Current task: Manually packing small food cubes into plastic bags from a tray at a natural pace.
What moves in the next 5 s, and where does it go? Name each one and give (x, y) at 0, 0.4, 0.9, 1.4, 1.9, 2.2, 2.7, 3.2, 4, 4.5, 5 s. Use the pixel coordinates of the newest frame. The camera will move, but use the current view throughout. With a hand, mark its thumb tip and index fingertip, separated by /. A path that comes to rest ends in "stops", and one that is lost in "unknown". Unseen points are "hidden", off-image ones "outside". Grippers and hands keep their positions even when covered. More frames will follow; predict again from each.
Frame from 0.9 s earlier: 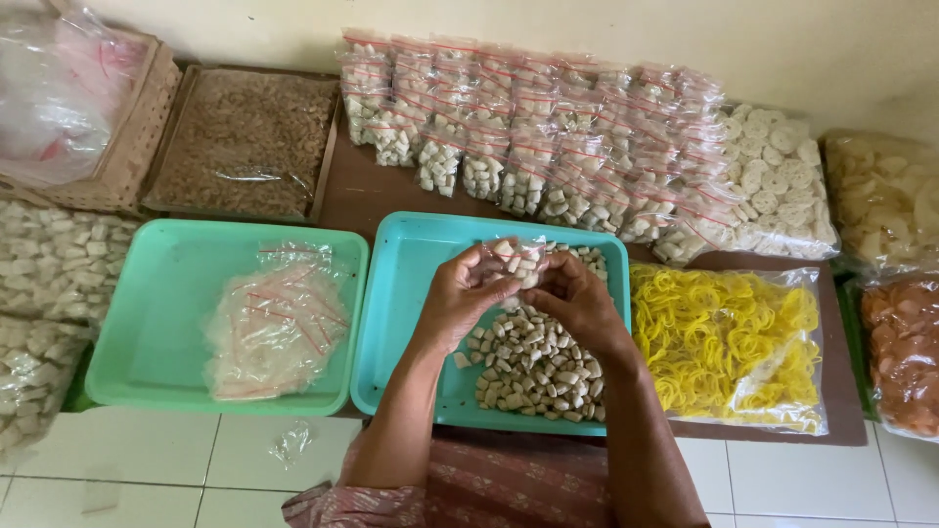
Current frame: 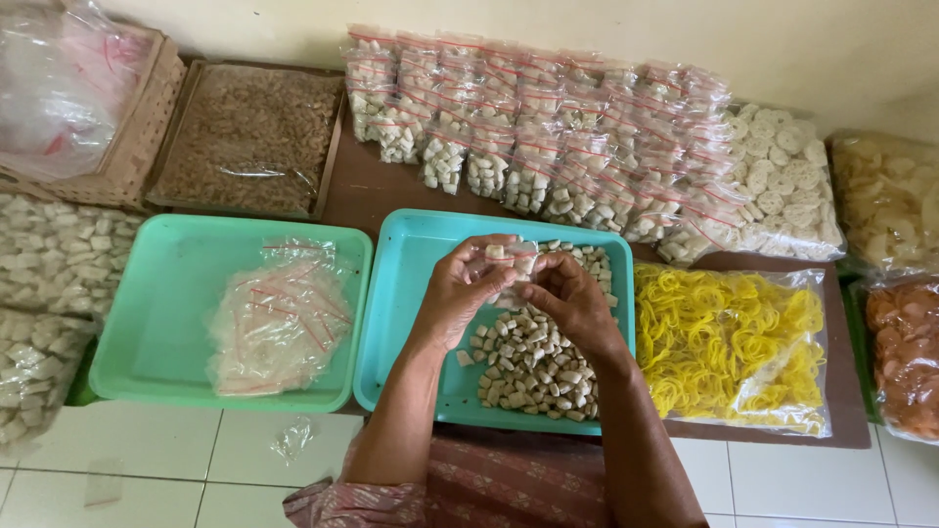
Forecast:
small clear zip bag of food cubes: (508, 268) (510, 274) (508, 282) (515, 265) (514, 268) (512, 268) (526, 280) (497, 271) (517, 291) (513, 300) (513, 298)
left hand: (523, 270)/(516, 239) (502, 249)/(521, 237) (518, 278)/(511, 244) (521, 280)/(505, 221) (513, 276)/(507, 239) (511, 273)/(508, 246) (510, 279)/(516, 262) (491, 254)/(498, 247) (512, 286)/(519, 269) (513, 287)/(521, 274) (508, 275)/(524, 265)
right hand: (518, 290)/(530, 270) (516, 294)/(527, 275) (530, 277)/(531, 274) (512, 299)/(524, 277) (514, 292)/(526, 272) (523, 291)/(530, 273) (561, 267)/(561, 245) (522, 291)/(521, 286) (541, 274)/(550, 260) (531, 276)/(525, 264) (529, 280)/(533, 269)

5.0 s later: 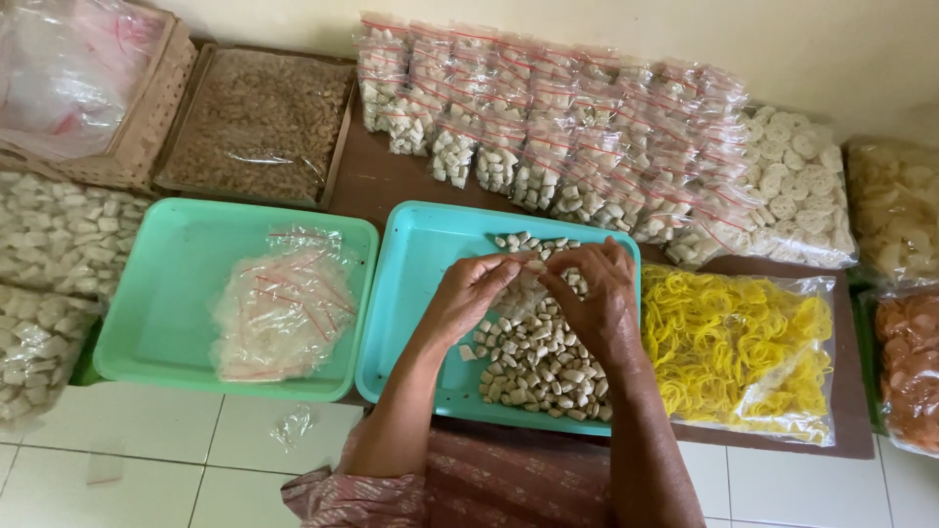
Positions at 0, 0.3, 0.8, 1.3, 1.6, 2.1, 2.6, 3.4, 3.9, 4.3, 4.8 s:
small clear zip bag of food cubes: (522, 290) (524, 290) (523, 297) (528, 297) (539, 297) (533, 291) (530, 294) (452, 131) (433, 145) (468, 155) (468, 146)
left hand: (519, 267)/(535, 257) (521, 267)/(536, 255) (524, 267)/(543, 254) (524, 276)/(535, 271) (535, 287)/(538, 269) (531, 270)/(537, 277) (547, 310)/(532, 299) (463, 291)/(438, 235) (476, 299)/(473, 268) (480, 305)/(479, 275) (487, 314)/(485, 283)
right hand: (540, 273)/(545, 262) (544, 274)/(536, 266) (534, 282)/(534, 271) (547, 288)/(550, 280) (554, 275)/(562, 263) (551, 267)/(556, 244) (547, 278)/(558, 266) (505, 134)/(509, 125) (465, 145)/(465, 136) (496, 149)/(495, 138) (455, 203)/(474, 180)

